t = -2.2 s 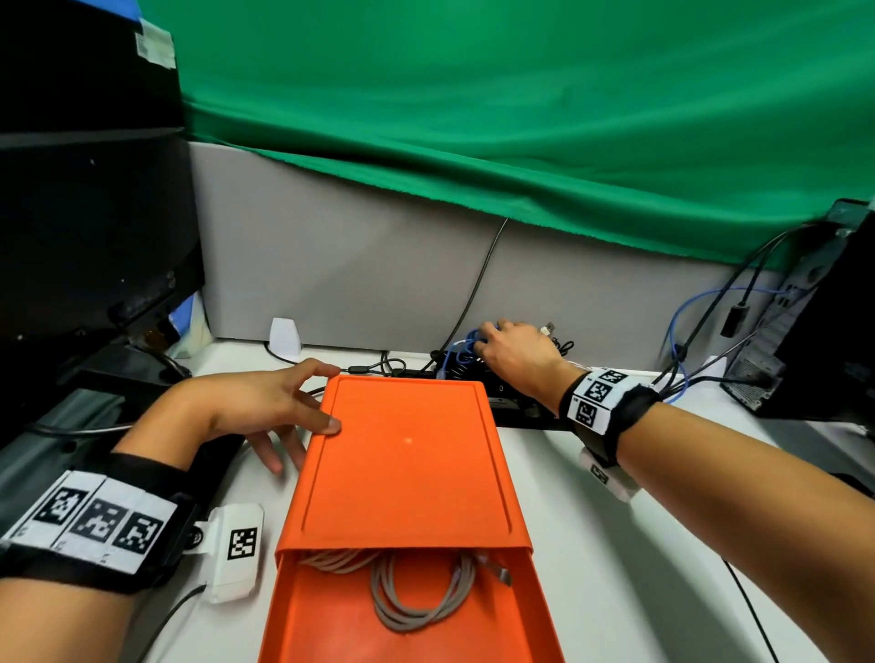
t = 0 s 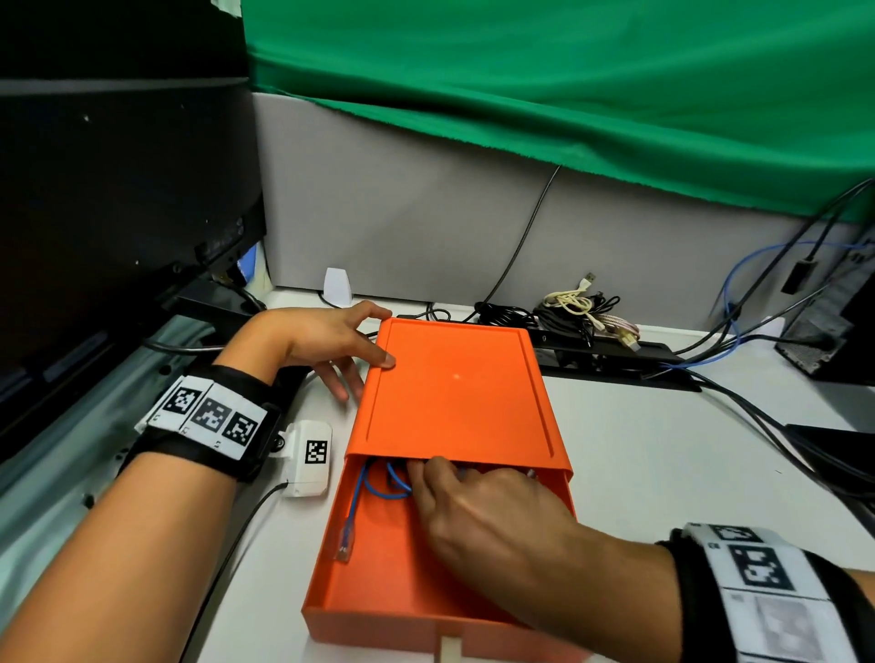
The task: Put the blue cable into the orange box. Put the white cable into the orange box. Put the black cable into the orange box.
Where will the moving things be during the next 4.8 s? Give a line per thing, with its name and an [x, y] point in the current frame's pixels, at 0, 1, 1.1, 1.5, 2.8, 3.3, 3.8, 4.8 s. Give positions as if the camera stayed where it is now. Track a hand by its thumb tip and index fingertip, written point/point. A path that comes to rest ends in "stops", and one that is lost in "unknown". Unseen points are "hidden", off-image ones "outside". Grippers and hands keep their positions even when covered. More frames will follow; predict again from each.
blue network cable: [380, 485] [378, 479] [400, 476] stops
off-white coiled cable: [574, 302] [574, 302] [574, 302] [574, 302] hidden hidden [495, 500] [508, 504]
black coiled cable with tie: [563, 325] [563, 325] [563, 325] [563, 325] [563, 325] [563, 325] [563, 325] [575, 272]
right hand: [460, 497]/[437, 488] [456, 491]/[422, 471] [502, 401]/[487, 391] [630, 279]/[632, 274] unknown

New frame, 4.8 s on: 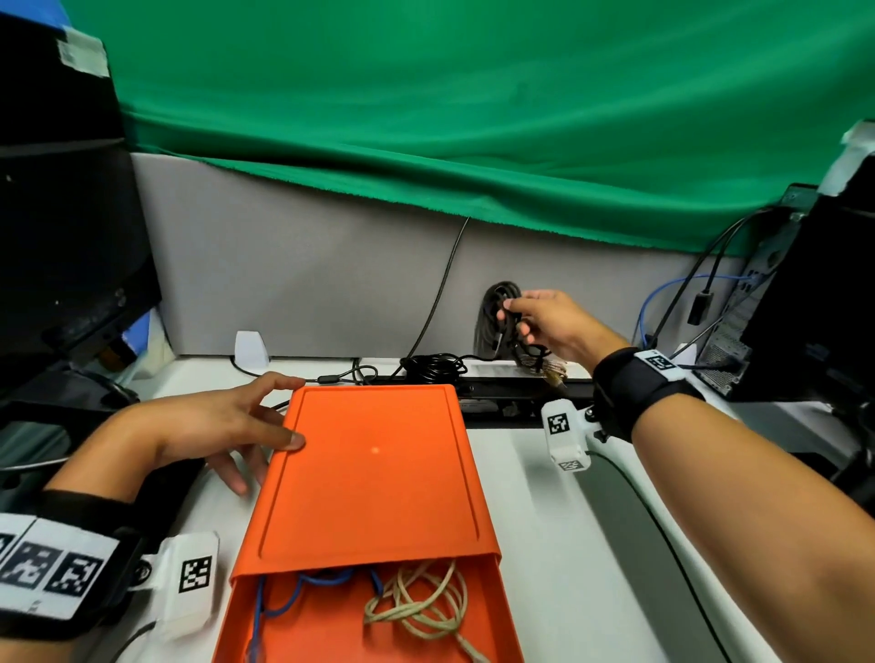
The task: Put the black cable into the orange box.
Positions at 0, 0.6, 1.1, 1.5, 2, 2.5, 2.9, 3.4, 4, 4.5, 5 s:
black coiled cable with tie: [498, 319] [453, 289] outside outside [307, 652] stops
thick glossy black coiled cable: [433, 366] [433, 366] [433, 366] [433, 366] [433, 366] [418, 366] [461, 306] [465, 308] [382, 642] [401, 647] [404, 625]
right hand: [507, 305]/[503, 308] [469, 295]/[469, 305] outside outside [442, 355]/[447, 361] [421, 385]/[442, 379] [459, 307]/[457, 317] [506, 305]/[475, 338] outside/[400, 655] outside [549, 334]/[562, 333]

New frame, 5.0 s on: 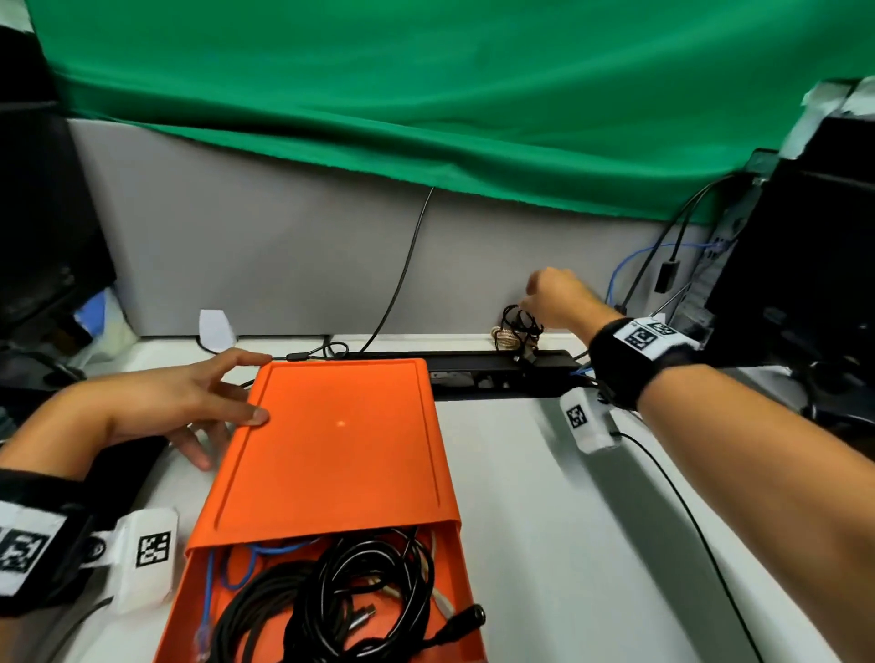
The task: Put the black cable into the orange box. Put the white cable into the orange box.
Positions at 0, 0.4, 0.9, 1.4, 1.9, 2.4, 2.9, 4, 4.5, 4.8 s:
thin black cable: [520, 325] [517, 315] [394, 313] outside outside [227, 584] [216, 608] [233, 596] stops
right hand: [519, 304]/[532, 303] [512, 303]/[522, 313] [429, 298]/[410, 307] [273, 653]/[219, 653] [261, 624]/[200, 628] [269, 612]/[271, 599] [279, 593]/[233, 606] [357, 386]/[342, 385] [518, 342]/[522, 323] [527, 337]/[523, 337]

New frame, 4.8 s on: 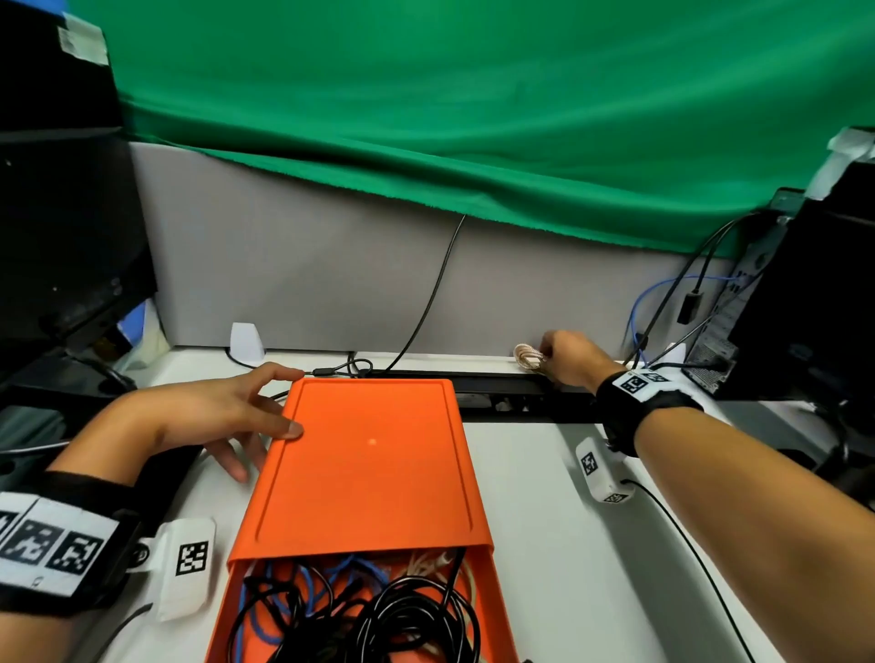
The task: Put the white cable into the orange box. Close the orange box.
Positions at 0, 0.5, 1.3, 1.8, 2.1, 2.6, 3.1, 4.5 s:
thick glossy black coiled cable: [414, 622] [414, 622] [414, 622] outside [406, 588] [409, 587] [407, 586] hidden
white-pink braided cable with flower: [530, 357] [359, 458] [289, 598] [289, 598] [289, 598] [289, 598] [289, 598] hidden
orange box with sliding drawer: [364, 536] [364, 536] [364, 536] [362, 551] [368, 515] [365, 514] [367, 514] [373, 471]
right hand: [548, 363]/[544, 363] [405, 444]/[397, 433] outside/[273, 645] outside/[391, 622] [447, 633]/[455, 529] [479, 621]/[516, 615] outside [472, 459]/[471, 482]

